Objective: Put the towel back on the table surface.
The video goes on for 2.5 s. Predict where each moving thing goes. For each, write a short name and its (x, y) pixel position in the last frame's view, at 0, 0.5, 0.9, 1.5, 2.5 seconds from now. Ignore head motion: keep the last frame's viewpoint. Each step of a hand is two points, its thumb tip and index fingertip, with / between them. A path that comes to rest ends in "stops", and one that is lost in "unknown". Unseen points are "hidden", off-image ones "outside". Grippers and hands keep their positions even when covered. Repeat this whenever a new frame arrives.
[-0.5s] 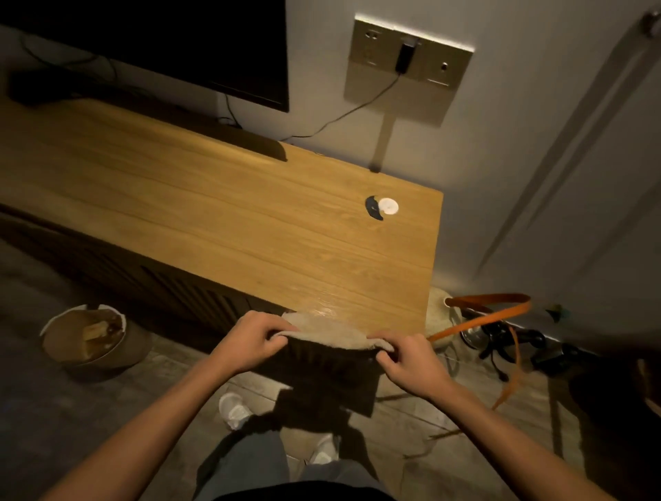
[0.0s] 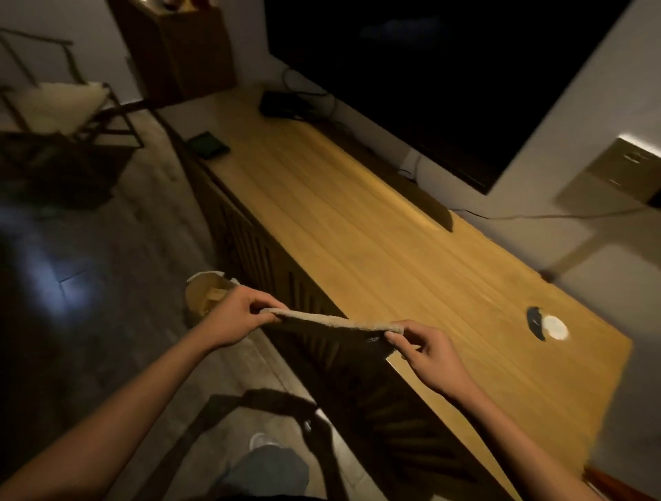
beige towel: (333, 326) (205, 249) (180, 194) (212, 106) (248, 99)
left hand: (276, 320)/(290, 311) (143, 249)/(149, 238) (134, 193)/(138, 185) (178, 89)/(182, 85) (225, 95)/(230, 94)
right hand: (389, 334)/(381, 336) (261, 232)/(254, 234) (226, 177)/(223, 178) (250, 101)/(246, 99) (263, 115)/(265, 114)

